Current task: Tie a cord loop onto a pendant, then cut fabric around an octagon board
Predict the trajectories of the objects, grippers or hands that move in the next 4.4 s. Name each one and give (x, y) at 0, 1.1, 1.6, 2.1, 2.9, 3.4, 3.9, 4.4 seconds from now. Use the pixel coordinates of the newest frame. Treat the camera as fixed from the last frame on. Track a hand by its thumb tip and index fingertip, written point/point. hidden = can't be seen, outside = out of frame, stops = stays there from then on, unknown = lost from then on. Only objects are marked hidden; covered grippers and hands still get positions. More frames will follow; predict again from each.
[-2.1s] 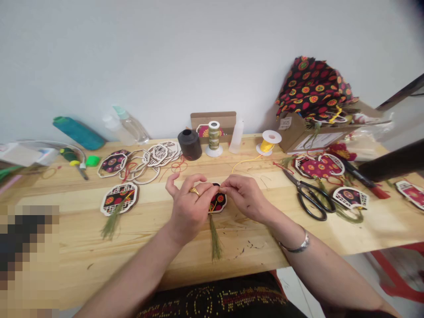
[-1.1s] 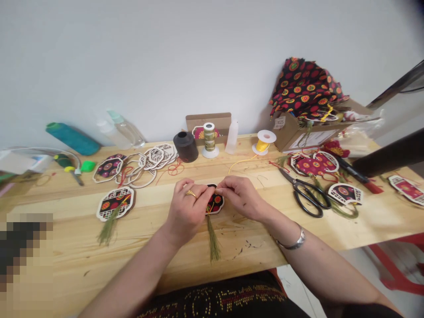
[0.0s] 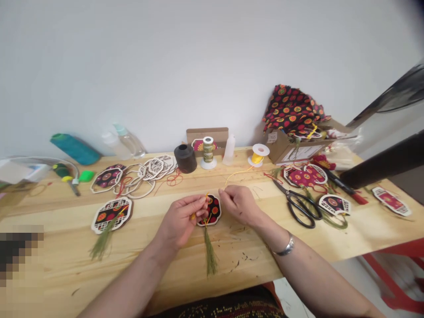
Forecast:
translucent white glue bottle: (229, 149) (234, 146) (231, 170) (224, 216) (229, 201) (231, 199) stops
yellow cord loop: (206, 203) (196, 201) (194, 191) (196, 191) (199, 193) stops
left hand: (210, 200)/(209, 201) (200, 194)/(201, 194) (195, 190)/(197, 189) (196, 191)/(199, 191) (197, 195)/(201, 192) (198, 197)/(203, 195) stops
right hand: (220, 191)/(231, 204) (229, 151)/(231, 147) unknown

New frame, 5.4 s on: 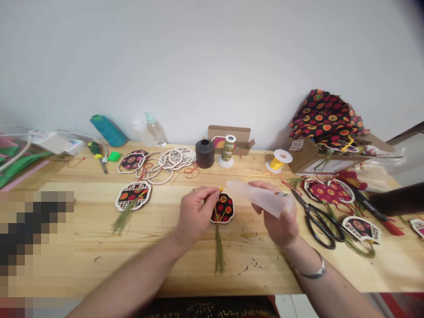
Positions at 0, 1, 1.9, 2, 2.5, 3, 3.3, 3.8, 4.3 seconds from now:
translucent white glue bottle: (263, 199) (280, 168) (253, 150) stops
yellow cord loop: (220, 191) (222, 194) (224, 198) (224, 198) (225, 196) (226, 197) (228, 197) stops
left hand: (219, 193)/(223, 193) (220, 195)/(223, 195) (222, 198)/(226, 200) (223, 198)/(227, 199) (226, 198)/(227, 197) (227, 200)/(230, 198) (228, 201)/(232, 200) stops
right hand: (282, 213)/(255, 186) (322, 191)/(280, 160) (248, 155)/(251, 148) (248, 158)/(253, 147) (235, 189)/(231, 187) (231, 195)/(226, 192) (231, 196)/(226, 196) (232, 195)/(229, 200) (232, 197)/(230, 201)

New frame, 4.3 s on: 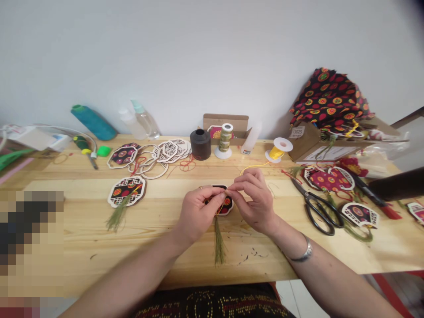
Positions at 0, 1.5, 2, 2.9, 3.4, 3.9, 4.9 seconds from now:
right hand: (230, 189)/(227, 193) (229, 188)/(228, 192) (230, 187)/(230, 193) (232, 185)/(231, 193) (232, 187)/(231, 194) (232, 187)/(231, 194) (238, 181)/(233, 186)

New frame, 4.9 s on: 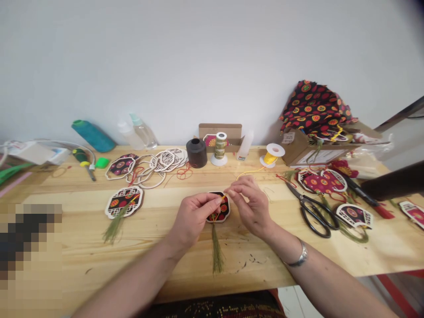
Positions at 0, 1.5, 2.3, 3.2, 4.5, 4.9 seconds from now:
yellow cord loop: (223, 196) (221, 199) (223, 200) (211, 190) (224, 197) (222, 196)
left hand: (223, 200)/(224, 202) (223, 200)/(224, 202) (225, 203)/(227, 207) (211, 187)/(215, 188) (226, 201)/(229, 202) (226, 198)/(226, 200)
right hand: (233, 188)/(228, 193) (238, 182)/(233, 190) (228, 193)/(230, 199) (221, 209)/(218, 183) (226, 195)/(227, 200) (241, 180)/(241, 191)

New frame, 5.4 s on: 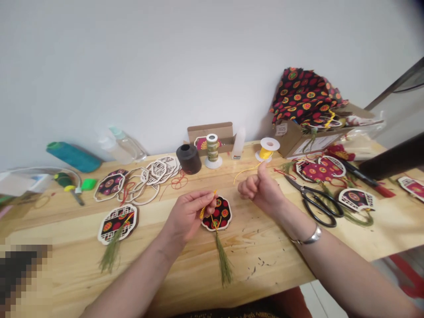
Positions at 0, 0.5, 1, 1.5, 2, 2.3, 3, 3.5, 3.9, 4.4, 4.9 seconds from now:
yellow cord loop: (213, 198) (212, 197) (214, 201) (218, 203) (219, 204) (219, 202) (219, 199) (220, 209) (221, 204) stops
left hand: (219, 197)/(218, 198) (217, 197)/(216, 199) (216, 200)/(217, 201) (219, 205)/(220, 207) (221, 207)/(222, 209) (220, 205)/(223, 203) (218, 203)/(219, 203) (223, 211)/(226, 213) (223, 208)/(224, 212) (222, 205)/(226, 202) (222, 205)/(226, 201)
right hand: (265, 157)/(255, 190) (243, 179)/(248, 193) (220, 190)/(213, 182) (221, 204)/(220, 200) (220, 203)/(223, 206) (220, 198)/(225, 203) (223, 194)/(220, 193) (223, 207)/(223, 206) (221, 200)/(225, 206) (221, 198)/(226, 203) (221, 196)/(227, 202)

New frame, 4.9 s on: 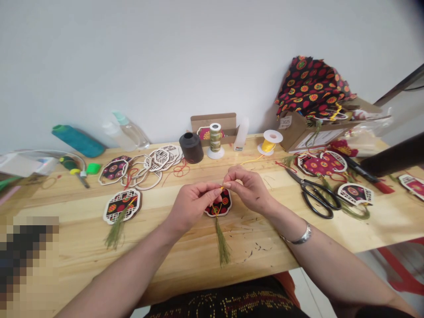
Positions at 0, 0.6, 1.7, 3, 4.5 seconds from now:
left hand: (222, 191)/(226, 188) (218, 192)/(224, 188) (222, 191)/(223, 196) (219, 187)/(224, 183) (223, 193)/(222, 203)

